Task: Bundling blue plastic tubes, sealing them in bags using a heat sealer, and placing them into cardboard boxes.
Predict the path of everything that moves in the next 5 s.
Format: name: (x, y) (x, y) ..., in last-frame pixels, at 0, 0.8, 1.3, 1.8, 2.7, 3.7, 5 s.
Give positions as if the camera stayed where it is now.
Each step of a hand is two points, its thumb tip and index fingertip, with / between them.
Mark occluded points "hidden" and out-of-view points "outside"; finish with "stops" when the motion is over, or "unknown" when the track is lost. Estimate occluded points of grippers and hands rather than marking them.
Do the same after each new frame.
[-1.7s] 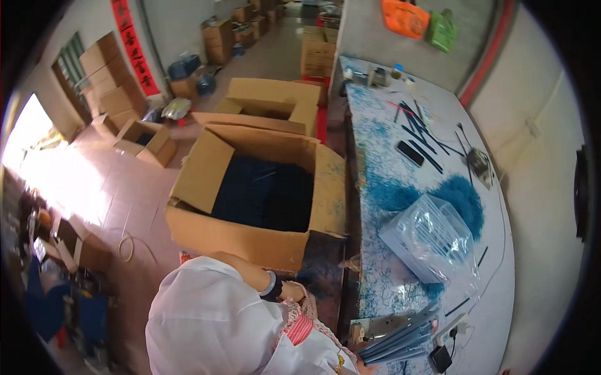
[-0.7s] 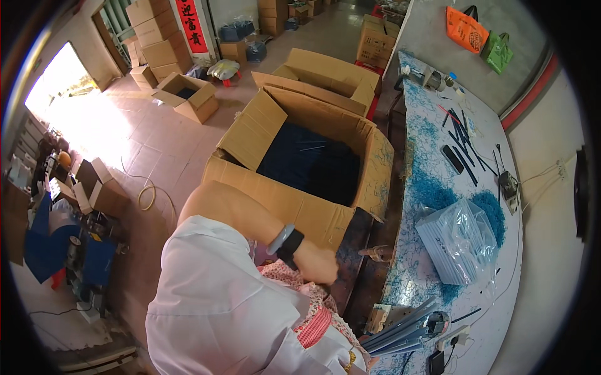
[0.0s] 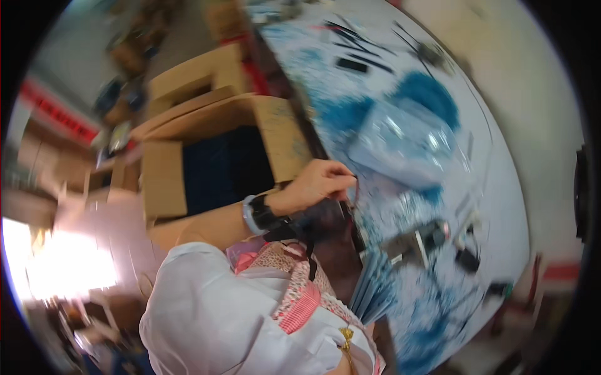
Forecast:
bundle of light blue plastic tubes: (373, 292) (336, 305) (309, 323) (334, 372) outside hidden (318, 293)
red-framed eyeglasses: (355, 192) (293, 303) (274, 310) (282, 345) (268, 371) hidden hidden
left hand: (352, 181)/(353, 182) (308, 313)/(307, 309) (290, 320)/(294, 318) (318, 325)/(322, 324) (248, 345)/(246, 339) (255, 323)/(275, 324) (315, 274)/(327, 274)
right hand: (351, 295)/(362, 275) (308, 319)/(328, 313) (274, 326)/(296, 319) (303, 353)/(329, 350) outside unknown

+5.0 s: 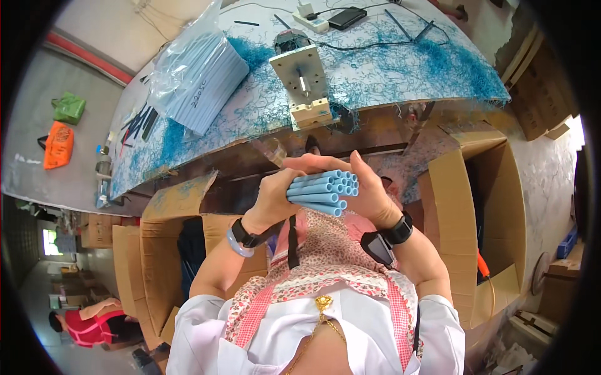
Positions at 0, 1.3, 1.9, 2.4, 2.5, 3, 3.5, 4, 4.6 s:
bundle of light blue plastic tubes: (319, 190) (306, 187) (207, 183) (212, 184) (212, 185) (313, 204) (342, 213) (267, 171) (376, 104)
orange air blow gun: (483, 265) (483, 265) (483, 265) (483, 265) (483, 265) (483, 265) (483, 265) (476, 257) (518, 267)
left hand: (308, 193)/(306, 177) (305, 202)/(297, 186) (185, 170)/(186, 171) (192, 170)/(193, 171) (193, 170)/(194, 171) (320, 211)/(328, 202) (343, 233)/(353, 224) (262, 158)/(266, 145) (380, 82)/(383, 76)
right hand: (360, 145)/(300, 155) (333, 143)/(286, 156) (328, 167)/(307, 177) (323, 178)/(308, 185) (323, 179)/(309, 185) (325, 144)/(312, 133) (353, 157)/(344, 138) (471, 264)/(479, 258) (494, 292)/(498, 272)

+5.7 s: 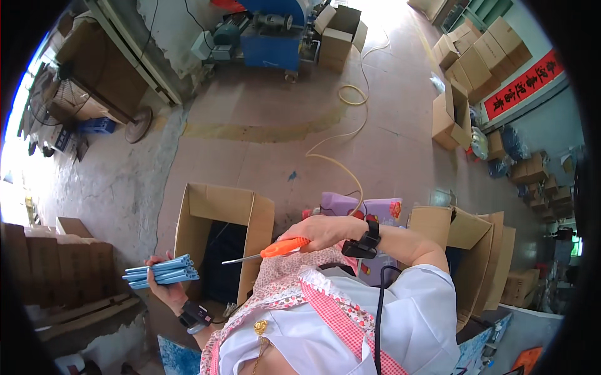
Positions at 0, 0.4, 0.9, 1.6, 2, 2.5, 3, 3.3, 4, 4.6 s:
bundle of light blue plastic tubes: (162, 273) (181, 296) (187, 288) (192, 284) (190, 281) (191, 280) (191, 280) (193, 277) (195, 235) (190, 163)
orange air blow gun: (285, 247) (288, 261) (302, 258) (307, 255) (307, 253) (306, 255) (307, 255) (309, 249) (299, 119) (259, 88)
left hand: (150, 271)/(147, 263) (171, 294)/(168, 287) (176, 286)/(174, 279) (180, 280)/(179, 274) (178, 278)/(177, 272) (179, 276)/(179, 269) (179, 276)/(178, 269) (182, 274)/(181, 268) (187, 230)/(186, 230) (188, 156)/(189, 157)
right hand: (299, 257)/(284, 248) (308, 265)/(287, 256) (319, 265)/(295, 258) (324, 263)/(298, 257) (320, 262)/(298, 256) (317, 264)/(297, 255) (320, 262)/(297, 254) (328, 256)/(304, 249) (308, 123)/(292, 120) (262, 90)/(251, 94)

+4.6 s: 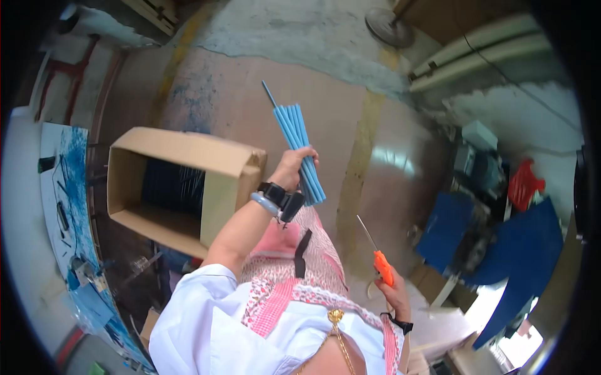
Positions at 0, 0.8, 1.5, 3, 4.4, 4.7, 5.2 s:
bundle of light blue plastic tubes: (300, 155) (267, 102) (305, 73) (398, 287) (393, 329) outside outside
orange air blow gun: (383, 268) (403, 155) (402, 152) (360, 354) (327, 360) (323, 374) outside
left hand: (312, 153)/(311, 151) (270, 107)/(266, 108) (309, 67)/(306, 66) (397, 279)/(407, 290) (400, 332)/(405, 325) outside/(390, 370) outside
right hand: (374, 281)/(377, 260) (399, 163)/(397, 156) (395, 161)/(391, 152) (350, 362)/(357, 353) (320, 363)/(323, 361) (319, 373)/(317, 372) outside

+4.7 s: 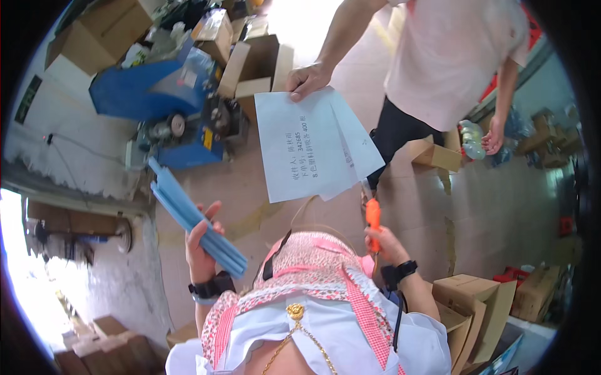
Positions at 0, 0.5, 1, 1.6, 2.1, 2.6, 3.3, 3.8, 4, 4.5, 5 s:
bundle of light blue plastic tubes: (197, 220) (223, 202) (249, 195) (251, 190) (255, 187) (260, 182) (270, 188) (320, 205) (364, 228) (415, 238) (439, 215)
orange air blow gun: (373, 220) (344, 180) (338, 199) (337, 210) (337, 218) (328, 238) (332, 260) (373, 352) outside (378, 364) (386, 362)
white printed paper sheets: (315, 145) (315, 145) (295, 191) (298, 192) (301, 194) (302, 203) (327, 214) (413, 341) outside (398, 367) (398, 367)
left hand: (200, 222)/(199, 206) (240, 215)/(239, 194) (264, 214)/(265, 198) (264, 209)/(265, 195) (266, 206)/(270, 189) (262, 204)/(274, 188) (264, 208)/(280, 197) (314, 218)/(330, 211) (354, 243)/(367, 236) (408, 251)/(413, 244) (446, 222)/(445, 219)
right hand: (367, 230)/(367, 234) (355, 165)/(340, 179) (319, 185)/(312, 186) (320, 199)/(316, 199) (323, 201)/(320, 203) (322, 217)/(318, 219) (334, 240)/(329, 241) (394, 353)/(392, 348) outside (386, 367)/(381, 364) (375, 357)/(382, 354)

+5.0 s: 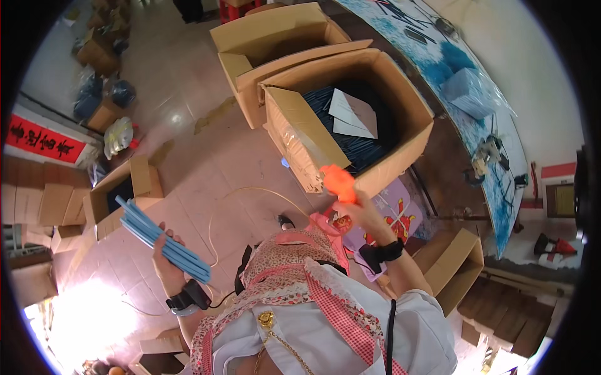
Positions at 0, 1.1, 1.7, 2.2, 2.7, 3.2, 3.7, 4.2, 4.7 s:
bundle of light blue plastic tubes: (164, 244) (129, 279) (150, 291) (124, 306) (108, 320) (76, 287) (79, 319) (64, 261) (80, 273)
orange air blow gun: (339, 184) (240, 278) (225, 228) (146, 219) (95, 250) (51, 270) (60, 267) (63, 249) (82, 270)
left hand: (163, 237)/(164, 225) (128, 275)/(125, 268) (152, 295)/(138, 284) (118, 301)/(118, 300) (105, 325)/(106, 324) (79, 289)/(79, 286) (80, 317)/(77, 315) (63, 260)/(65, 259) (78, 272)/(82, 272)
right hand: (336, 205)/(331, 195) (251, 283)/(239, 271) (238, 251)/(233, 238) (160, 228)/(156, 226) (96, 248)/(95, 248) (56, 272)/(57, 272) (59, 264)/(61, 265) (63, 251)/(66, 252) (105, 200)/(108, 195)

